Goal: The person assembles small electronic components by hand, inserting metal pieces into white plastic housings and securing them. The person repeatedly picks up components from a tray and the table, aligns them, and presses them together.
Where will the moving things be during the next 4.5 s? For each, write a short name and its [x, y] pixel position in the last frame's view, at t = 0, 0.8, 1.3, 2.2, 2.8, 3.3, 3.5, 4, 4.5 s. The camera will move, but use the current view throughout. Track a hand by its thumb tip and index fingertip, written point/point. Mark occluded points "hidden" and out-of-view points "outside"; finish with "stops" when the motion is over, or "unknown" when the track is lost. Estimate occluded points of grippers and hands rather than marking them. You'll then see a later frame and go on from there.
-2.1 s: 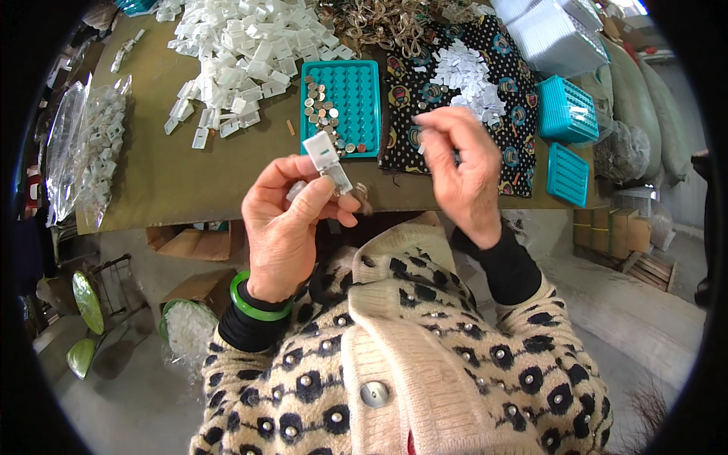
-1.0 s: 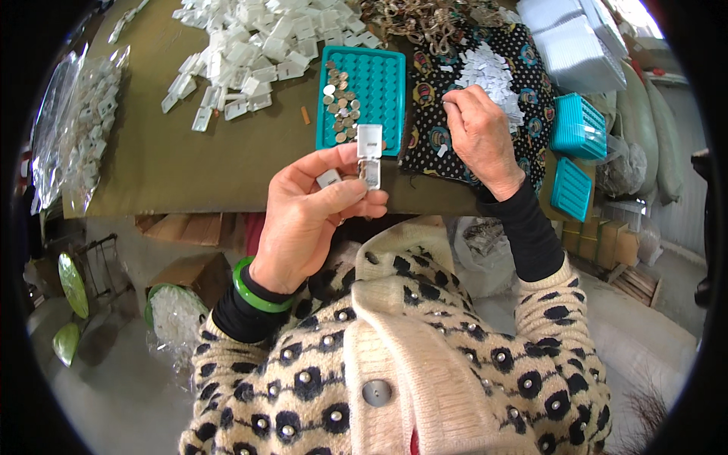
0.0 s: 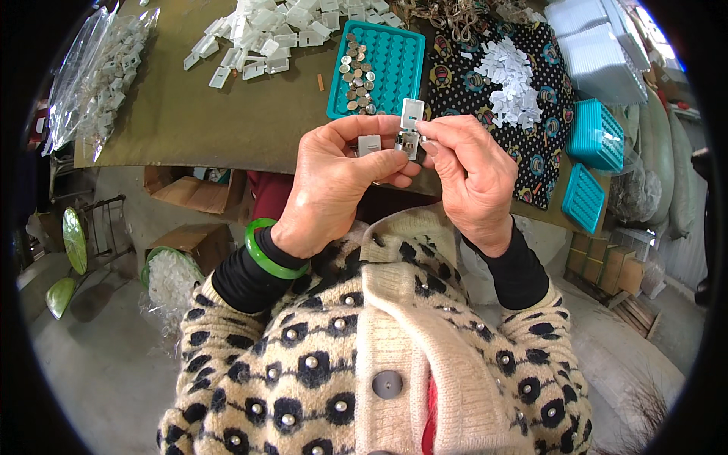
white hinged plastic housing with wire: [409, 130] [384, 130] [390, 117] [397, 124] [398, 132] [385, 134] [377, 136] [372, 146] [368, 162]
closed white plastic housing: [369, 144] [352, 138] [341, 135] [346, 146] [341, 149] [338, 149] [332, 148] [330, 152] hidden
left hand: [403, 150]/[401, 124] [382, 145]/[378, 130] [367, 130]/[377, 111] [378, 140]/[382, 124] [380, 151]/[384, 135] [361, 146]/[365, 132] [354, 144]/[359, 132] [347, 143]/[353, 133] [356, 150]/[358, 150]
right hand: [427, 144]/[426, 127] [490, 90]/[487, 82] [477, 103]/[476, 96] [407, 139]/[413, 129] [401, 137]/[402, 121] [403, 115]/[393, 91] [396, 124]/[394, 108] [368, 159]/[361, 127] [362, 165]/[363, 136]

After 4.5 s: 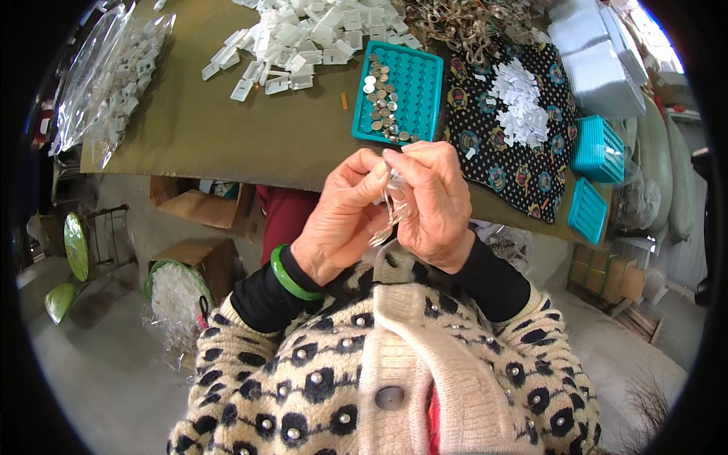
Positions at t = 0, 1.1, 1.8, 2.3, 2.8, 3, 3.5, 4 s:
white hinged plastic housing with wire: [394, 182] [405, 176] [397, 187] [402, 192] [359, 174] [341, 165] [323, 166] hidden
closed white plastic housing: hidden [364, 177] [355, 186] [355, 189] [318, 177] [304, 172] [303, 168] hidden
small white plastic tab: hidden [424, 172] [406, 179] hidden hidden hidden hidden hidden
left hand: [382, 171]/[383, 170] [388, 174]/[402, 151] [383, 181]/[393, 164] [388, 189]/[398, 174] [349, 165]/[354, 157] [336, 158]/[341, 152] [337, 158]/[344, 142] [333, 146]/[344, 132]
right hand: [388, 185]/[391, 157] [431, 171]/[442, 166] [415, 182]/[420, 180] [418, 196]/[418, 190] [431, 91]/[434, 91] [479, 16]/[483, 20] outside outside

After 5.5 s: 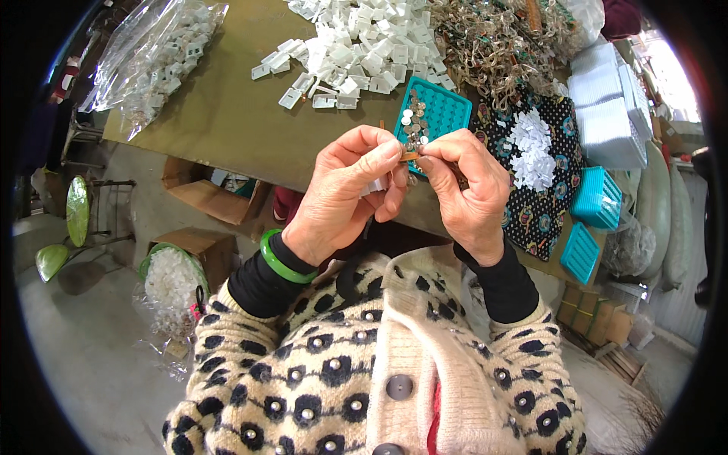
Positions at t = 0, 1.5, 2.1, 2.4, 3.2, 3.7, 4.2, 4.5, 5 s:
white hinged plastic housing with wire: hidden hidden [324, 153] [366, 152] [360, 167] [354, 174] [350, 171] [351, 168] [359, 187]
white hinged plastic housing: [264, 69] [267, 81] [377, 156] [401, 142] [389, 145] [388, 154] [382, 147] stops
small circuit board with coiled wire: [409, 156] [396, 179] [407, 172] [428, 168] [416, 163] [406, 169] [385, 161] [387, 161] [391, 160]
left hand: [387, 141]/[394, 152] [262, 76]/[256, 75] [344, 148]/[357, 142] [390, 154]/[384, 105] [382, 168]/[390, 140] [383, 185]/[383, 151] [381, 176]/[378, 157] [379, 166]/[372, 152] [377, 159]/[382, 154]
right hand: [419, 161]/[426, 151] [408, 183]/[405, 180] [417, 182]/[417, 174] [431, 180]/[432, 170] [424, 180]/[428, 169] [413, 177]/[413, 173] [406, 182]/[402, 173] [403, 176]/[394, 172] [403, 167]/[411, 165]

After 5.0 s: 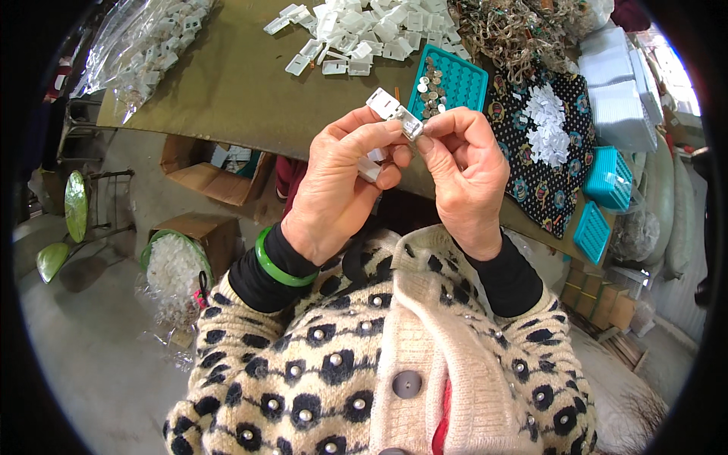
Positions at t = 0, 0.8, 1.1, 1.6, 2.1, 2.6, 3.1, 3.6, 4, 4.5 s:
white hinged plastic housing with wire: [374, 155] [364, 151] [364, 151] [365, 134] [360, 117] [356, 115] [353, 113] [357, 111] [366, 123] [372, 127]
closed white plastic housing: [369, 169] [369, 185] [370, 185] hidden hidden hidden hidden hidden hidden hidden
white hinged plastic housing: [395, 114] [401, 132] [398, 137] [391, 129] [396, 98] [396, 95] [392, 94] [396, 92] [408, 103] [414, 107]
small circuit board with coiled wire: [408, 126] [402, 148] [394, 147] [385, 136] [391, 111] [390, 107] [387, 105] [390, 104] [403, 116] [408, 120]
left hand: [394, 125]/[398, 120] [395, 142]/[397, 133] [395, 149]/[396, 138] [392, 144]/[384, 130] [391, 116]/[395, 94] [389, 114]/[389, 92] [386, 113]/[385, 93] [391, 110]/[389, 92] [401, 124]/[400, 102] [406, 131]/[406, 107]
right hand: [421, 134]/[430, 132] [451, 109]/[455, 108] [428, 59]/[438, 62] [452, 70]/[450, 63] [439, 79]/[443, 82] [434, 73]/[424, 60] [428, 68]/[429, 61] [434, 69]/[434, 63] [423, 116]/[424, 105] [424, 125]/[429, 111]

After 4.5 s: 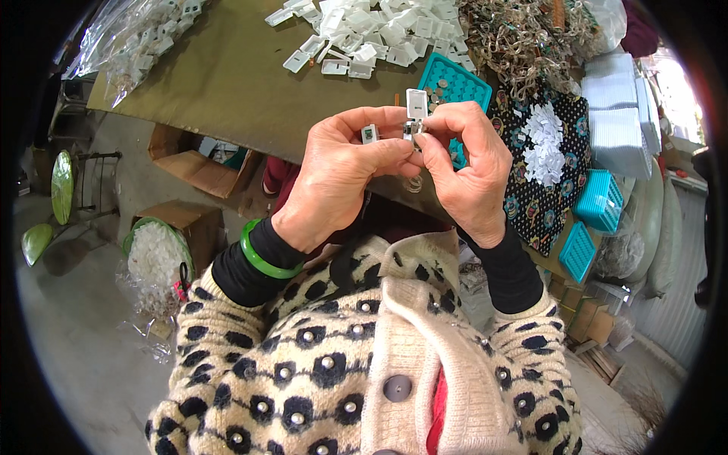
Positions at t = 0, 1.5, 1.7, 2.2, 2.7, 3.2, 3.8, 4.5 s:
white hinged plastic housing with wire: [370, 134] [373, 141] [371, 141] [365, 136] [371, 127] [377, 138] [375, 153] [407, 165]
white hinged plastic housing: [415, 117] [419, 125] [417, 126] [406, 130] [415, 108] [422, 121] [428, 143] [453, 168]
small circuit board with coiled wire: [408, 130] [411, 138] [409, 138] [409, 131] [409, 123] [415, 134] [420, 157] [443, 170]
silver button cell batteries: [419, 130] [421, 140] [418, 141] [419, 135] [420, 127] [425, 143] [437, 157] [454, 179]
silver button cell battery: hidden hidden hidden hidden [440, 117] [426, 127] [439, 145] [456, 169]
left hand: [405, 142]/[407, 116] [408, 148]/[409, 122] [407, 146]/[407, 121] [402, 136]/[404, 130] [400, 124]/[409, 104] [405, 134]/[414, 120] [413, 163]/[415, 141] [438, 173]/[438, 159]
right hand: [424, 137]/[431, 123] [438, 144]/[434, 130] [432, 150]/[428, 135] [448, 85]/[448, 80] [448, 120]/[451, 112] [434, 128]/[439, 121] [434, 150]/[434, 115] [467, 152]/[476, 143]

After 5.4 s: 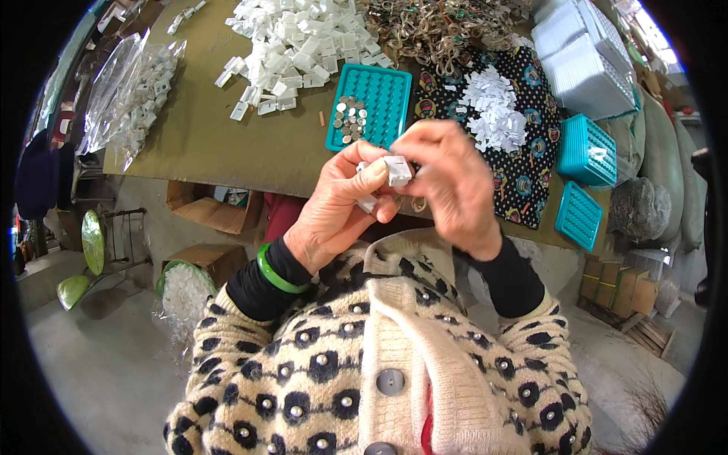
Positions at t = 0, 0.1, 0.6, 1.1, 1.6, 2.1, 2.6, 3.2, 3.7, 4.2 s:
closed white plastic housing: [366, 204] [365, 200] [351, 191] [347, 194] [339, 199] [333, 214] [326, 217] [317, 221] [308, 190] [310, 191]
white hinged plastic housing: [397, 171] [398, 167] [384, 153] [377, 157] [369, 165] [365, 184] [356, 193] [338, 188] [313, 174] hidden
small white plastic tab: hidden hidden hidden [391, 151] [372, 154] hidden hidden hidden hidden hidden
left hand: [378, 162]/[382, 156] [378, 161]/[382, 153] [364, 151]/[380, 129] [361, 151]/[375, 138] [354, 159]/[366, 151] [356, 179]/[362, 173] [347, 186]/[354, 179] [332, 183]/[338, 176] [321, 146]/[329, 152] [326, 150]/[328, 160]
right hand: [415, 158]/[408, 140] [444, 112]/[442, 105] [451, 88]/[451, 85] [407, 148]/[399, 141] [388, 163]/[379, 154] [384, 183]/[371, 177] [374, 191]/[370, 188] [366, 178]/[370, 175] [428, 47]/[438, 56] [424, 49]/[436, 59]

